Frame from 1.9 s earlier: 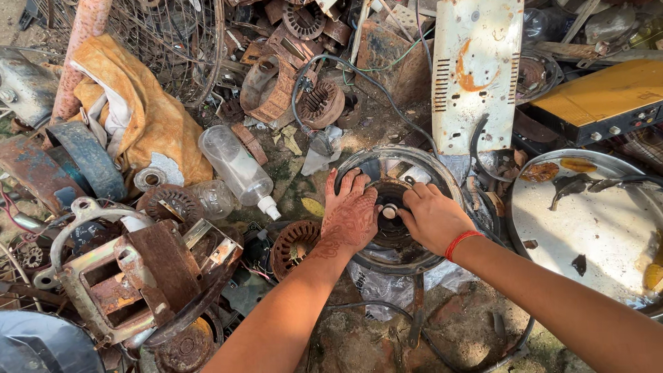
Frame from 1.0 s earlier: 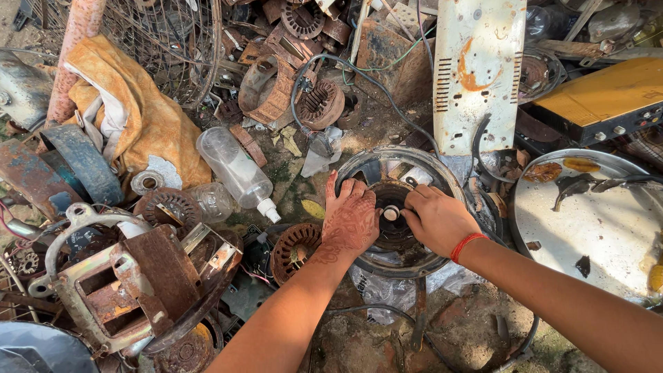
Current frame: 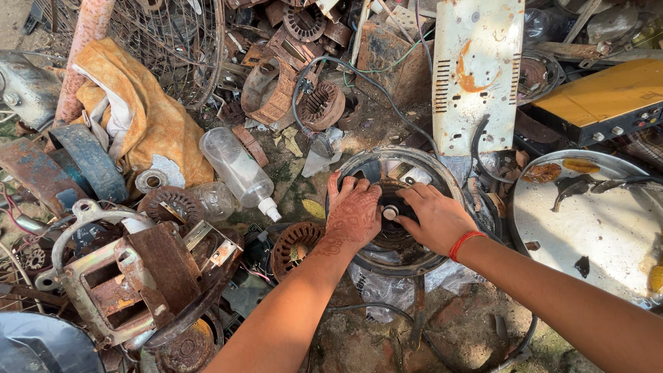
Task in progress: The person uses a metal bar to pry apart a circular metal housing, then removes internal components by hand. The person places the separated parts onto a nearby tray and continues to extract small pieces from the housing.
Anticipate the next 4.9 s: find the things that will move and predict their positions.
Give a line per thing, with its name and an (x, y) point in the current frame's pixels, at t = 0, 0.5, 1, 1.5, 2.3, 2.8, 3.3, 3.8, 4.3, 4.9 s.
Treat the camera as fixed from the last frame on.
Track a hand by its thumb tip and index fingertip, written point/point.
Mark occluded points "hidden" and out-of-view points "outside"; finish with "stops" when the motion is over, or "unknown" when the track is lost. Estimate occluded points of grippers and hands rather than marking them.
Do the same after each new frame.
left hand: (378, 208)/(375, 191) (390, 216)/(385, 195) (391, 218)/(383, 205) (390, 216)/(381, 196) (385, 213)/(383, 202) (389, 216)/(384, 199) (392, 212)/(386, 201) (381, 202)/(379, 201) (383, 210)/(373, 203) (376, 214)/(374, 215)
right hand: (398, 218)/(402, 194) (403, 213)/(403, 205) (399, 208)/(400, 205) (400, 207)/(400, 204) (405, 212)/(400, 205) (408, 214)/(402, 205) (410, 216)/(403, 209) (475, 165)/(467, 154) (391, 227)/(400, 213) (387, 221)/(400, 217)

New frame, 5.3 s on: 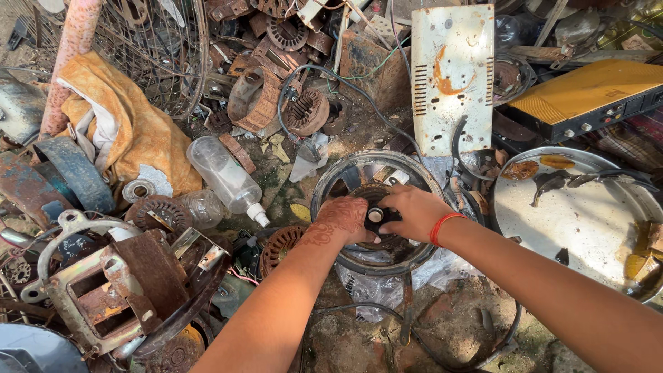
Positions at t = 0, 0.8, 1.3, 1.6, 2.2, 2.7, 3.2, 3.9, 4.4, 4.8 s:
left hand: (375, 245)/(359, 223) (374, 230)/(370, 224) (369, 217)/(362, 210) (367, 209)/(358, 195) (362, 212)/(370, 203) (374, 224)/(371, 211) (369, 207)/(363, 193) (348, 203)/(355, 189) (372, 199)/(374, 184) (448, 200)/(448, 170)
right hand: (385, 232)/(383, 209) (392, 225)/(391, 223) (390, 226)/(386, 221) (390, 235)/(382, 222) (385, 225)/(387, 221) (391, 197)/(397, 196) (392, 212)/(386, 199) (366, 239)/(368, 231) (487, 254)/(500, 246) (471, 204)/(472, 189)

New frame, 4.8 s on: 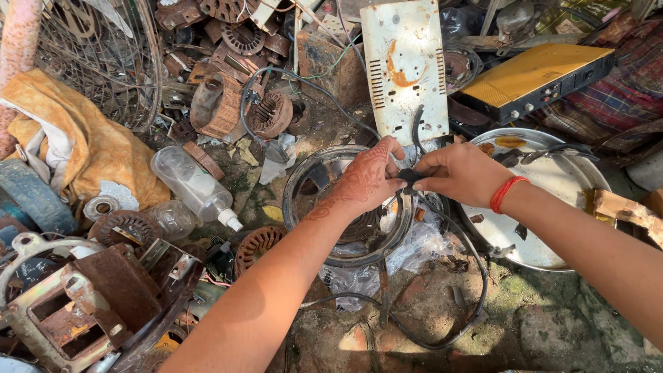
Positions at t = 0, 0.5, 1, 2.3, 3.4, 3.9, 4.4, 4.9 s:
round metal speaker housing: (347, 205) (347, 205) (345, 205) (344, 206) (340, 205) (331, 186) (376, 187) (368, 174)
long flat metal bar: (383, 292) (383, 292) (383, 292) (383, 292) (383, 292) (383, 292) (383, 292) (383, 216)
left hand: (401, 187)/(398, 159) (359, 189)/(357, 176) (342, 217)/(340, 195) (343, 222)/(342, 201) (350, 221)/(335, 207) (351, 229)/(335, 220) (368, 162)/(342, 183) (364, 142)/(336, 167)
right hand: (421, 189)/(422, 174) (607, 210)/(618, 210) (430, 173)/(433, 165) (356, 213)/(360, 208) (374, 219)/(371, 195) (393, 201)/(379, 189) (399, 158)/(397, 151) (409, 234)/(411, 202)

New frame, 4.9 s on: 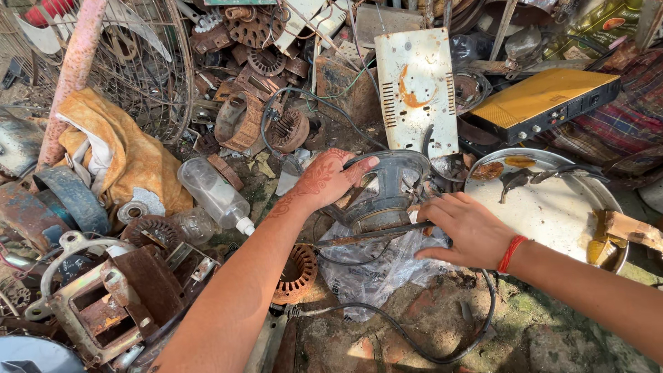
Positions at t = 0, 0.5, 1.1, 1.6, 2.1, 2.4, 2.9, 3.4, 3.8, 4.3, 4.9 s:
round metal speaker housing: (381, 192) (375, 186) (385, 187) (387, 189) (384, 181) (393, 187) (398, 193) (393, 188) stops
long flat metal bar: (394, 232) (385, 221) (380, 222) (387, 221) (387, 201) (396, 210) (409, 213) (386, 245) (384, 270) (402, 206) (393, 202)
left hand: (378, 162)/(351, 183) (363, 159)/(338, 187) (385, 156)/(356, 175) (390, 153)/(365, 159) (388, 147)/(360, 158) (404, 153)/(373, 162) (412, 159)/(381, 160) (408, 156)/(381, 156) stops
right hand: (419, 250)/(422, 219) (416, 221)/(421, 228) (419, 213)/(433, 201) (417, 216)/(450, 210) (436, 204)/(456, 181) (449, 210)/(471, 192) (442, 210)/(479, 214) (419, 242)/(416, 245) (417, 278)/(420, 266) (440, 215)/(422, 199) (434, 209)/(423, 201)

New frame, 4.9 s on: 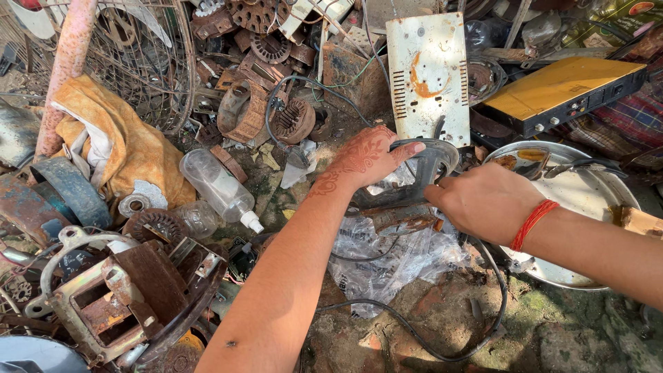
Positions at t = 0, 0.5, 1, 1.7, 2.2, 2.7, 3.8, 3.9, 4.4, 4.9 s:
long flat metal bar: (425, 201) (420, 201) (418, 198) (417, 203) (425, 209) (411, 211) (417, 206) (408, 205) (430, 212) (429, 213)
right hand: (454, 206)/(442, 197) (457, 203)/(445, 194) (444, 204)/(447, 195) (451, 198)/(443, 190) (425, 228)/(441, 200) (416, 213)/(429, 204) (404, 220)/(422, 199) (406, 219)/(418, 202) (438, 191)/(441, 184) (433, 232)/(441, 210)

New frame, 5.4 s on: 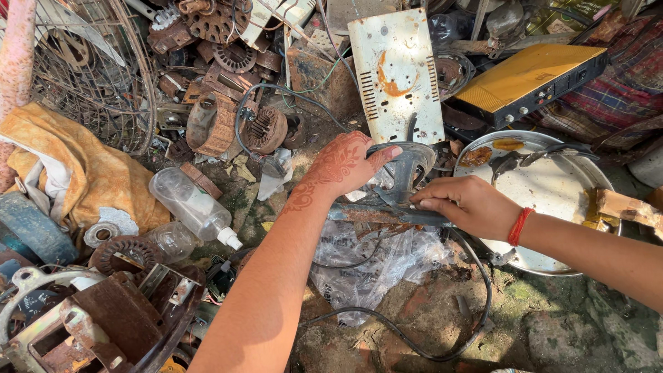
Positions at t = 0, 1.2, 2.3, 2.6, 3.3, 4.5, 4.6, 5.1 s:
long flat metal bar: (409, 217) (404, 215) (400, 215) (395, 214) (399, 214) (402, 232) (402, 231) (400, 198)
left hand: (401, 150)/(372, 158) (399, 152)/(367, 159) (398, 152)/(370, 155) (398, 152)/(367, 157) (400, 151)/(363, 161) (403, 154)/(378, 156) (402, 152)/(374, 156) (394, 139)/(364, 147)
right hand: (422, 213)/(416, 205) (406, 223)/(409, 209) (407, 226)/(419, 211) (409, 223)/(422, 214) (414, 224)/(419, 213) (420, 230)/(444, 241) (422, 241)/(445, 247) (428, 202)/(428, 193)

